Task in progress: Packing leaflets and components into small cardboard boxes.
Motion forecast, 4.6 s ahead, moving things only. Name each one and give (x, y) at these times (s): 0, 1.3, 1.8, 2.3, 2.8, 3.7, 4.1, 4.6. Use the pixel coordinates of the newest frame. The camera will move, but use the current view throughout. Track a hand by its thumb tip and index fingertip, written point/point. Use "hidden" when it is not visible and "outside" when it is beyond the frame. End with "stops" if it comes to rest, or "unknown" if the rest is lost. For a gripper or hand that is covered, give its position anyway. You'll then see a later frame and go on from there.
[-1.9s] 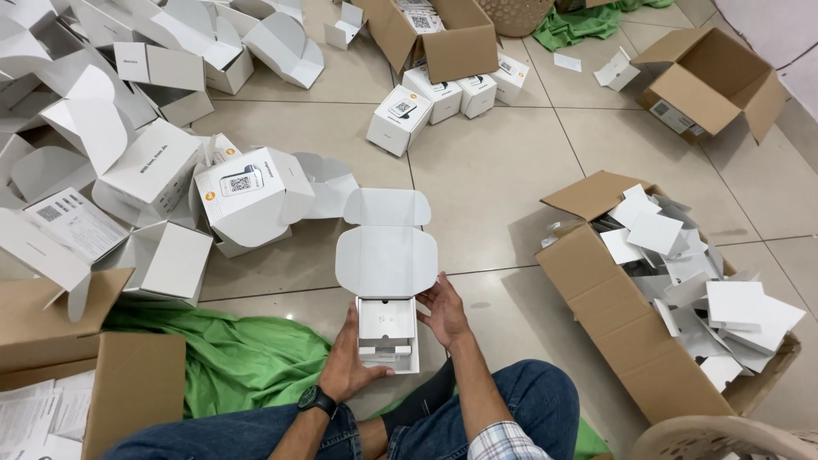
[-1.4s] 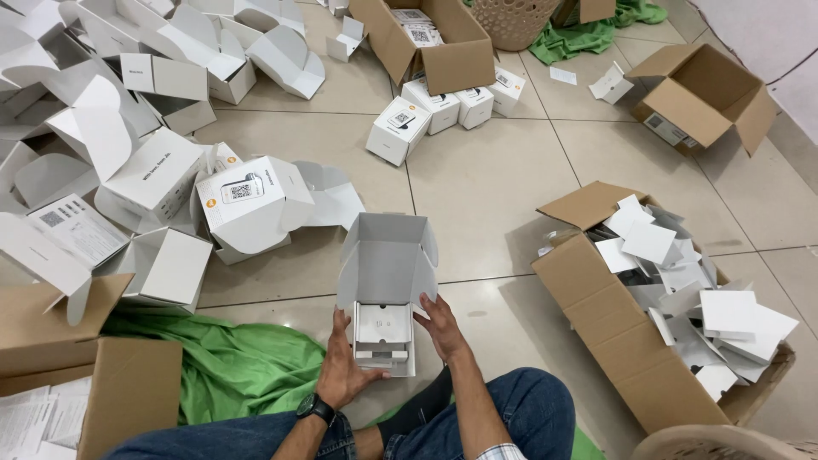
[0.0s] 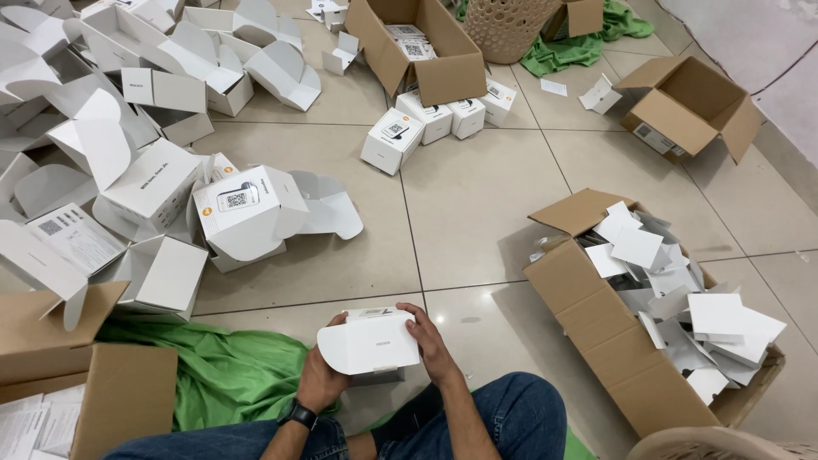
white product box with inserts: (374, 344) (381, 328) (382, 332) stops
left hand: (354, 366)/(343, 310) (361, 355)/(319, 297) (372, 362)/(352, 315) (355, 346)/(347, 328) (357, 347)/(349, 330) (345, 343)/(340, 315) (344, 342)/(336, 303) (340, 333)/(341, 297)
right hand: (407, 323)/(396, 307) (419, 306)/(412, 301) (414, 315)/(409, 308) (400, 326)/(405, 311) (396, 330)/(400, 320) (404, 336)/(403, 326) (401, 333)/(408, 316) (398, 332)/(406, 323)

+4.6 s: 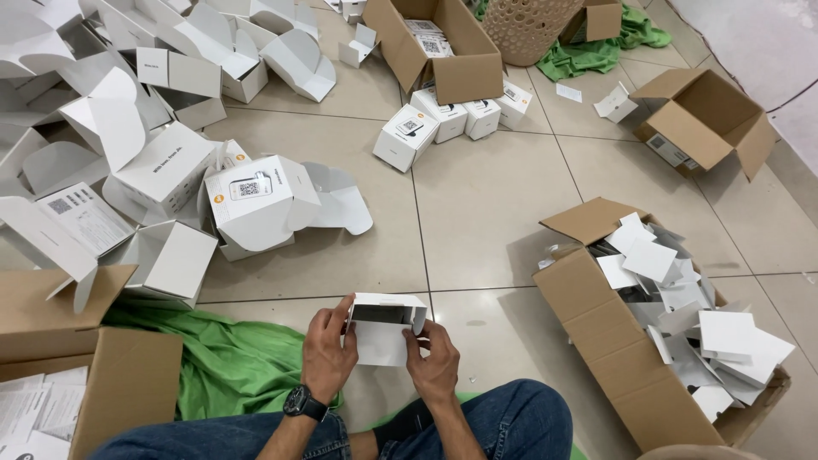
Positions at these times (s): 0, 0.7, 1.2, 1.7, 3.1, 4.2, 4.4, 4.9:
white product box with inserts: (383, 330) (384, 317) (381, 319) (382, 322) (373, 327) (365, 325) stops
left hand: (348, 328)/(351, 292) (352, 317)/(351, 282) (347, 317)/(347, 287) (347, 322)/(347, 295) (340, 332)/(341, 303) (334, 342)/(336, 305) stops
right hand: (407, 330)/(415, 322) (406, 315)/(411, 309) (404, 318)/(410, 315) (406, 323)/(411, 327) (388, 357)/(398, 307) (381, 362)/(389, 314) (380, 361)/(390, 314) (378, 374)/(384, 329)

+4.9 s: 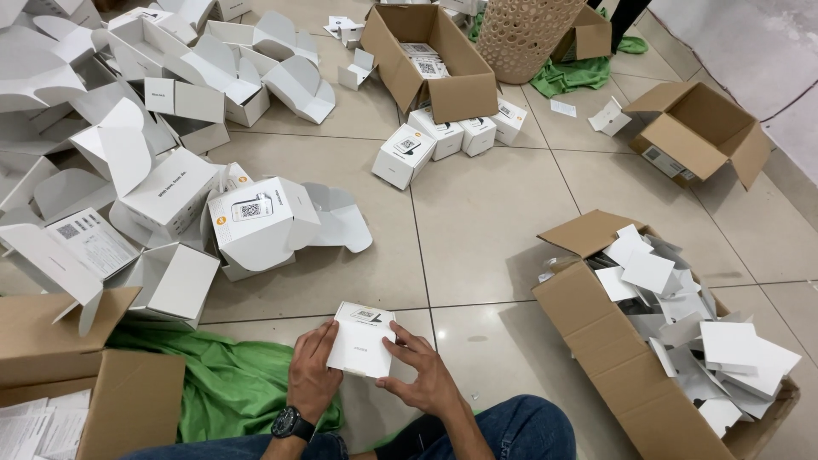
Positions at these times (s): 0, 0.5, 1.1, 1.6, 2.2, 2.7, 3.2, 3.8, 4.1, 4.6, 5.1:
white product box with inserts: (362, 340) (365, 336) (377, 322) (381, 309) (428, 226) (455, 172) stops
open white product box: (320, 220) (320, 220) (320, 220) (320, 220) (320, 220) (320, 220) (312, 235) (324, 213) (331, 213) (352, 361) (376, 354)
white box with loose QR-printed lid: (259, 226) (259, 226) (259, 226) (259, 226) (259, 226) (254, 228) (242, 231) (249, 228) (258, 203) (285, 209) (285, 209)
left hand: (333, 360)/(334, 321) (335, 353)/(338, 322) (340, 366)/(351, 326) (357, 359)/(351, 321) (369, 275)/(360, 245) (298, 253)/(298, 225) (289, 263)/(292, 250) (316, 237)/(322, 236) (312, 202)/(309, 198) (396, 340)/(390, 327) (347, 370)/(344, 345)
right hand: (377, 389)/(383, 343) (391, 373)/(387, 336) (392, 368)/(400, 321) (391, 354)/(395, 334) (416, 275)/(421, 252) (399, 300)/(397, 284) (392, 309)/(390, 294) (392, 305)/(391, 290) (385, 305)/(387, 289) (366, 351)/(383, 322) (393, 318)/(406, 314)

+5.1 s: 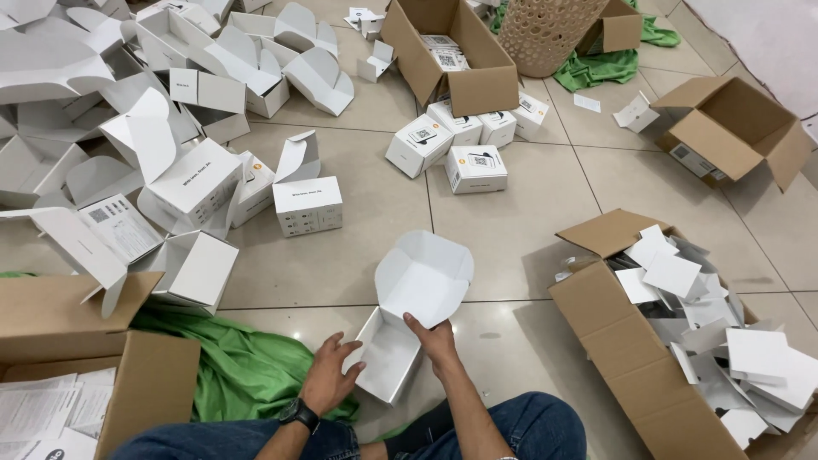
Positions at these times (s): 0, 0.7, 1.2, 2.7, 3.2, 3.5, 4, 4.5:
Jio logo leaflet: hidden hidden hidden outside (125, 398) (126, 404) (131, 418) (124, 428)
QR code leaflet: hidden hidden hidden hidden hidden outside outside (77, 453)
left hand: (361, 364)/(359, 339) (358, 368)/(346, 328) (311, 374)/(285, 339) outside outside outside outside (46, 453)/(36, 437)
right hand: (407, 314)/(420, 310) (401, 346)/(412, 320) (376, 350)/(387, 324) (141, 435)/(132, 418) (158, 408)/(163, 386) (159, 412)/(162, 389) (159, 395)/(152, 390) (146, 401)/(137, 413)

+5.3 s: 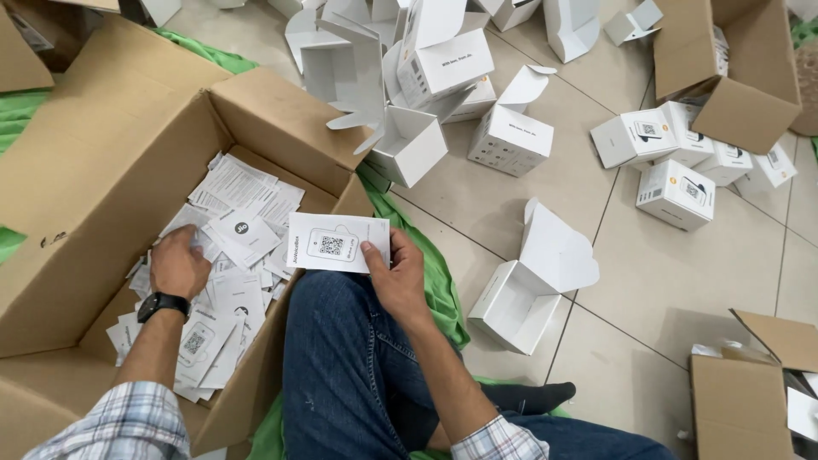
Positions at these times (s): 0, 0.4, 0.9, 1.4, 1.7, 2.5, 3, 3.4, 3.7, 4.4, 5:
open white product box: (519, 303) (519, 303) (519, 303) (519, 303) (519, 303) (519, 303) (519, 303) (516, 313) (507, 320) stops
Jio logo leaflet: (382, 239) (409, 240) (473, 262) (567, 325) (559, 336) hidden hidden hidden hidden hidden hidden
QR code leaflet: (335, 244) (363, 242) (441, 259) (547, 317) (548, 318) (535, 320) (517, 313) (510, 315) (518, 326) (517, 322) (507, 311)
small clear plastic packet: hidden hidden (434, 253) (508, 294) (514, 303) (509, 305) (496, 298) (495, 297) (503, 313) hidden hidden
left hand: (195, 249)/(193, 227) (191, 243)/(189, 238) (428, 259)/(429, 247) (510, 297)/(504, 289) (520, 307)/(517, 304) (517, 312)/(513, 290) (501, 303)/(500, 298) (499, 303)/(496, 295) (510, 313)/(508, 306) (499, 326)/(514, 310) (497, 332)/(508, 321)
right hand: (366, 242)/(367, 232) (393, 244)/(392, 233) (461, 263)/(469, 242) (578, 326)/(577, 310) (573, 332)/(567, 319) (539, 338)/(547, 323) (533, 334)/(549, 325) (538, 360)/(557, 328) (538, 360)/(542, 347) (528, 357)/(536, 335) (526, 359)/(533, 333)

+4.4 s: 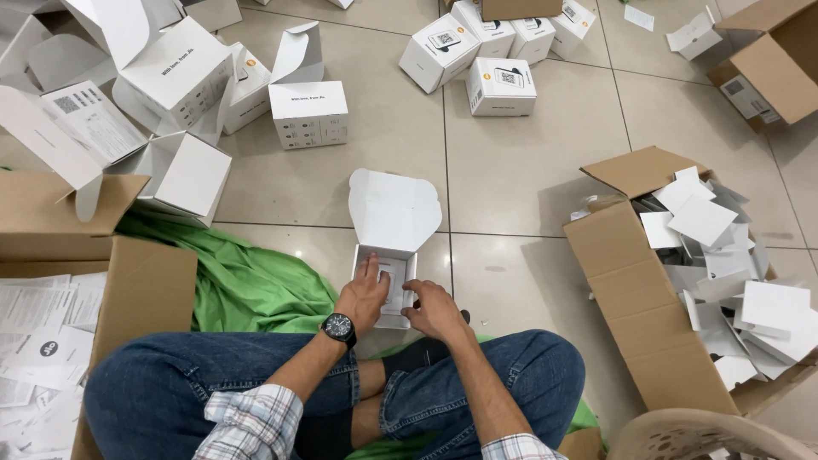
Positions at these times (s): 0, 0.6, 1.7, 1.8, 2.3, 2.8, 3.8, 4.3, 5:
open white product box: (385, 282) (383, 286) (380, 284) (377, 282) (386, 259) stops
QR code leaflet: (389, 285) (383, 278) (390, 280) (390, 277) (403, 271) (403, 271) (403, 271) hidden hidden
folded white cardboard insert: hidden hidden hidden hidden hidden outside (701, 438) (410, 280) (380, 260)
left hand: (376, 298)/(381, 276) (382, 302)/(390, 285) (395, 294)/(380, 276) (395, 289)/(385, 268) (626, 370)/(638, 337) outside/(684, 455) (656, 443)/(685, 395) (381, 297)/(382, 290) (385, 298)/(372, 269)
right hand: (405, 313)/(406, 288) (405, 316)/(404, 288) (406, 315)/(406, 288) (405, 312)/(403, 285) (633, 387)/(649, 370) outside outside/(721, 443) (449, 282)/(454, 251) (407, 270)/(407, 252)

